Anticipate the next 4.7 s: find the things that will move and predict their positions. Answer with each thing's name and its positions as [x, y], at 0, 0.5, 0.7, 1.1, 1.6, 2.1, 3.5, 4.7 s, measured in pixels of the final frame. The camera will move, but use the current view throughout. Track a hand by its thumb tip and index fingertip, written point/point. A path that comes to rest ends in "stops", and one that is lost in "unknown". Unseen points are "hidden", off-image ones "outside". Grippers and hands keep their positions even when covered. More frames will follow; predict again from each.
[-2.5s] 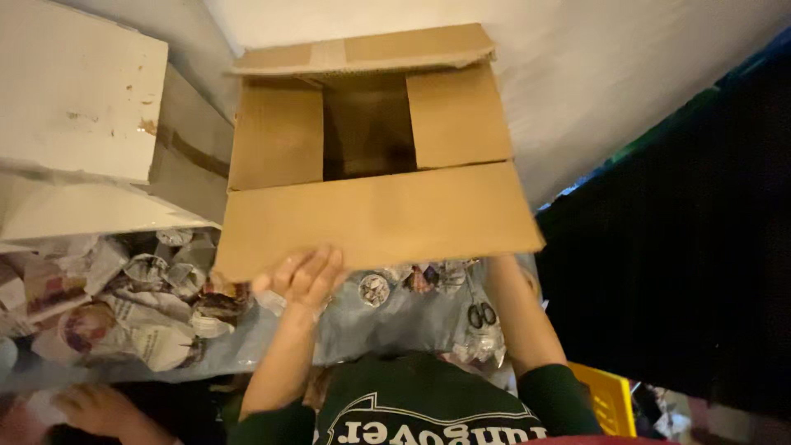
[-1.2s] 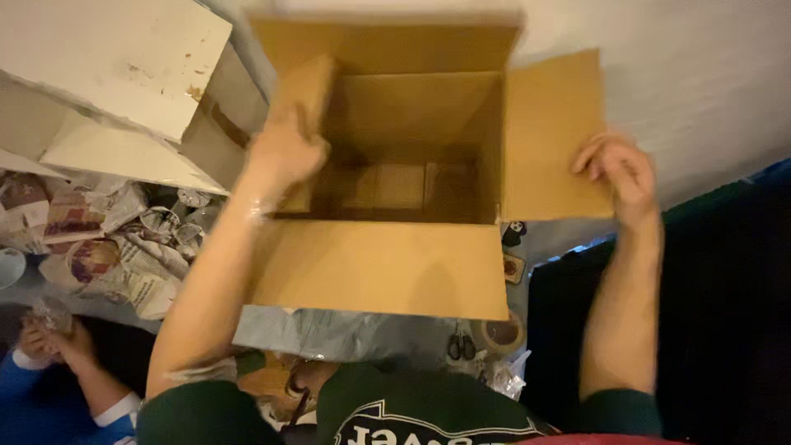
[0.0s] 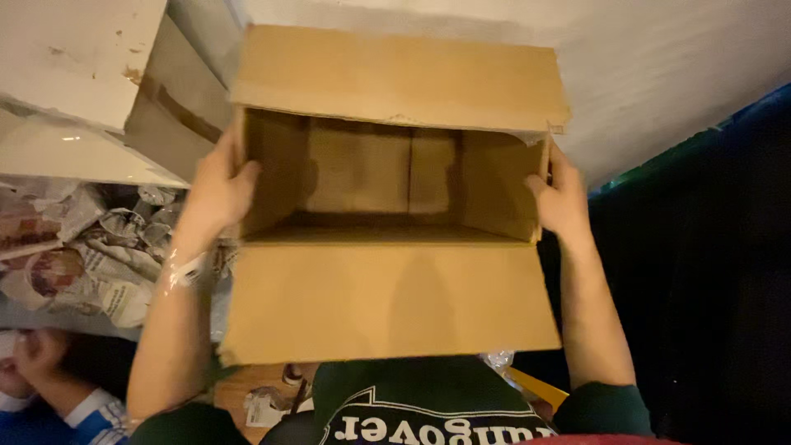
brown cardboard box: [393, 185] [322, 191] [305, 174] [317, 182] [360, 184] [395, 190] [336, 176] [396, 218]
newspaper-wrapped item with blue print: hidden hidden hidden hidden [557, 248] [380, 200] [318, 209] [318, 209]
left hand: [254, 164]/[241, 121] [193, 167]/[181, 173] [174, 144]/[165, 159] [180, 154]/[167, 162] [226, 162]/[207, 147] [259, 169]/[242, 145] [215, 139]/[211, 142] [265, 189]/[249, 160]
right hand: [533, 179]/[534, 134] [458, 174]/[474, 114] [487, 155]/[497, 123] [425, 250]/[424, 252] [574, 245]/[576, 240] [404, 188]/[392, 167] [503, 200]/[498, 188] [646, 263]/[652, 252]

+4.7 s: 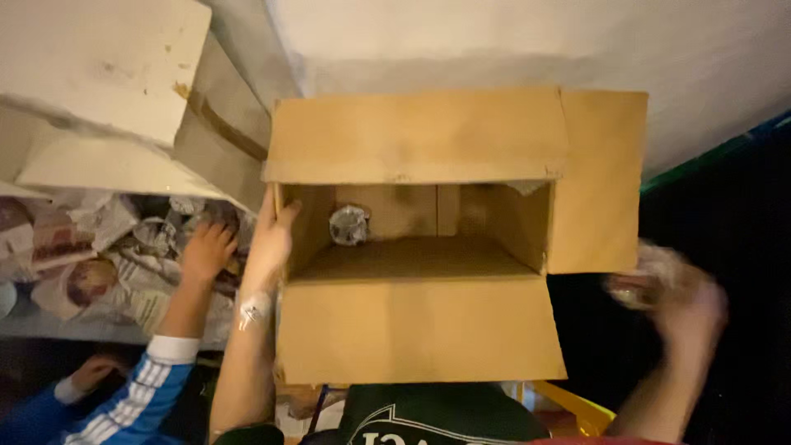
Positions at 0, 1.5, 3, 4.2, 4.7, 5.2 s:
brown cardboard box: [418, 232] [430, 214] [432, 213] [443, 258] stops
newspaper-wrapped item with dark print: [643, 277] [405, 230] stops
yellowish newspaper-wrapped item: hidden hidden [613, 373] hidden hidden [426, 237]
left hand: [294, 206]/[278, 178] [302, 168]/[296, 144] [303, 180]/[295, 148] [319, 223]/[297, 175] [326, 218]/[305, 172] [325, 218]/[311, 170]
right hand: [666, 277]/[671, 265] [701, 290]/[698, 283] [634, 410]/[619, 397] [374, 195]/[383, 178] [394, 193]/[405, 169] [415, 228]/[424, 210]

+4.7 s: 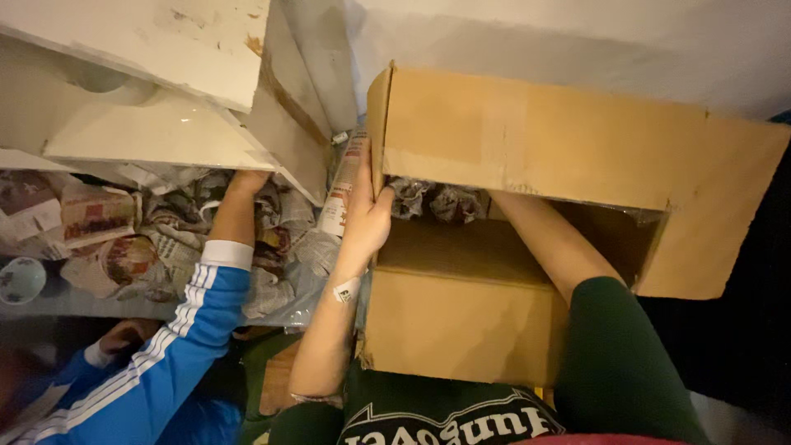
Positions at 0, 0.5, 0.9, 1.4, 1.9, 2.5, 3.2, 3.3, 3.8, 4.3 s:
brown cardboard box: [519, 235] [519, 233] [521, 227] [522, 231] [526, 216] [524, 220] [523, 211] [523, 214] [524, 215] [524, 224]
newspaper-wrapped item with blue print: [408, 198] [408, 198] [408, 198] [408, 198] [408, 198] [408, 198] [408, 198] [409, 197] [435, 194] [412, 199]
newspaper-wrapped item with dark print: [454, 204] [454, 204] [450, 196] [453, 195] [438, 175] [438, 175] [423, 163] [426, 165] [440, 173] hidden
left hand: [387, 189]/[364, 139] [387, 188]/[371, 137] [391, 182]/[372, 132] [396, 184]/[375, 130] [393, 172]/[374, 121] [393, 179]/[375, 127] [396, 169]/[377, 116] [392, 172]/[375, 123] stops
right hand: [438, 161]/[447, 136] [456, 198]/[462, 179] [471, 222]/[471, 178] [454, 202]/[457, 184] [463, 207]/[475, 149] [450, 209]/[455, 179] [429, 171]/[430, 131] [409, 204]/[398, 169] [426, 177]/[422, 151] [420, 204]/[401, 177]

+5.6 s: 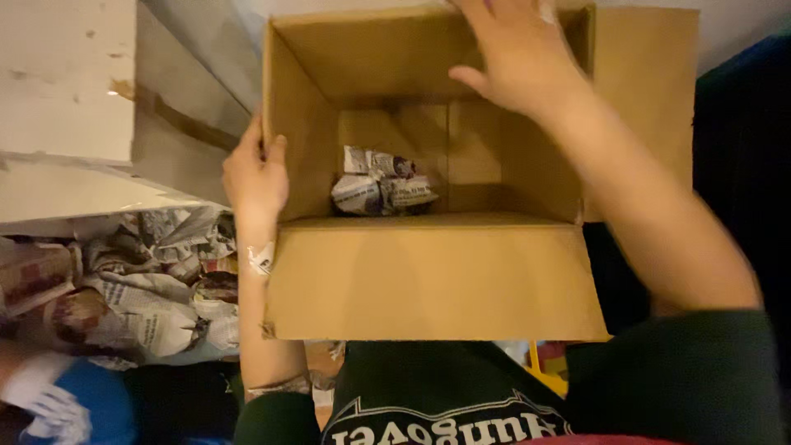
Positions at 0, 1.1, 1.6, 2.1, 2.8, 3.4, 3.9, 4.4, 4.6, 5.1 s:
brown cardboard box: [433, 155] [433, 199] [452, 180] [470, 173] [463, 164] [455, 158] [447, 164] [444, 169] [451, 165] [453, 145]
small white newspaper-wrapped item: hidden hidden [500, 187] [466, 188] [455, 183] stops
pink newspaper-wrapped cylinder: hidden hidden hidden hidden hidden hidden [613, 271] [511, 132] [478, 151] [487, 172]
left hand: [279, 138]/[259, 106] [275, 156]/[262, 122] [301, 179]/[274, 141] [329, 181]/[298, 138] [320, 146]/[291, 102] [308, 140]/[281, 100] [308, 166]/[284, 119] [311, 174]/[285, 127] [316, 170]/[286, 124] [314, 150]/[276, 108]
right hand: [455, 69]/outside [583, 286]/[598, 280] [534, 203]/[523, 171] [458, 165]/[454, 158] [734, 198]/[757, 180] [463, 250]/[465, 245] [615, 293]/[606, 289] [522, 183]/[564, 138] [472, 182]/[493, 144] [521, 179]/[513, 166]

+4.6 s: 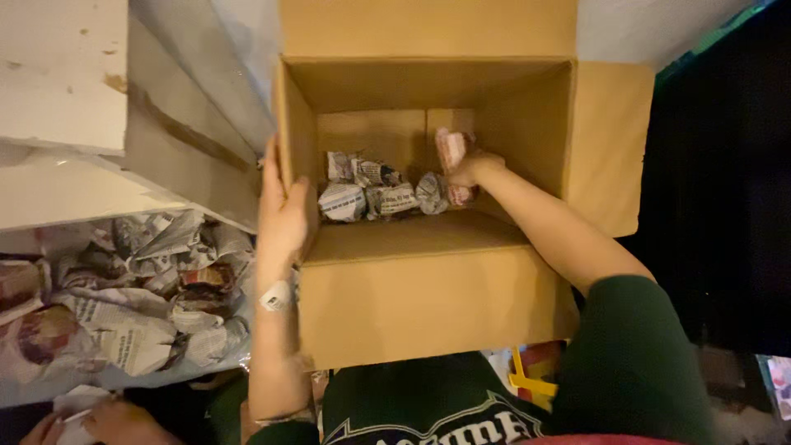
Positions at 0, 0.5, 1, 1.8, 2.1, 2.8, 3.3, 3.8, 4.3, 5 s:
brown cardboard box: [430, 173] [431, 154] [431, 135] [419, 122] [419, 127] [429, 161] [434, 153] [431, 155] [418, 131] [420, 132]
large newspaper-wrapped bundle: hidden hidden hidden [391, 250] [417, 256] [463, 99] [415, 153] [410, 147] stops
left hand: [302, 177]/[273, 134] [300, 159]/[264, 119] [247, 205]/[277, 156] [376, 250]/[342, 164] [368, 238]/[321, 164] [333, 302]/[350, 292] [314, 293]/[349, 286] [331, 283]/[342, 268] [320, 212]/[280, 177] [324, 208]/[254, 158]
right hand: [450, 194]/[467, 159] [494, 185]/[487, 174] [543, 203]/[569, 204] [390, 231]/[392, 220] [419, 251]/[423, 233] [494, 113]/[496, 95] [437, 150]/[426, 133] [430, 154]/[427, 142] [560, 242]/[563, 238] [366, 292]/[372, 249]

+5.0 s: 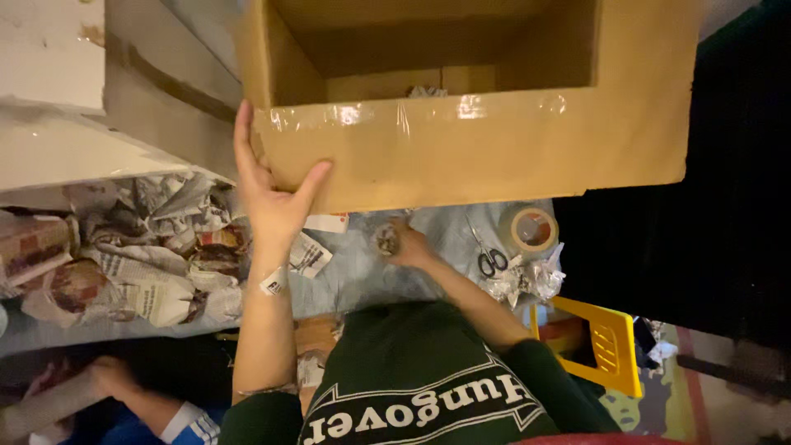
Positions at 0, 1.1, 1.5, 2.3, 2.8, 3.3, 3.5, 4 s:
brown cardboard box: [433, 87] [432, 132] [446, 128] [448, 119] [438, 113] [441, 150] [427, 154] [381, 243]
round newspaper-wrapped cup: [387, 239] [489, 91] [489, 89] [476, 97] [472, 86] stops
left hand: [327, 171]/[251, 116] [315, 271]/[340, 273] [320, 271]/[345, 270] [333, 253]/[346, 247] [330, 236]/[299, 153] [294, 144]/[270, 133] [285, 146]/[268, 148] [185, 283]/[177, 254]
right hand: [380, 260]/[389, 217] [497, 124]/[495, 72] [469, 106]/[470, 83] [460, 108]/[453, 98] [664, 83]/[717, 31] [563, 121]/[569, 84] [568, 111]/[572, 91] [561, 183]/[528, 123]

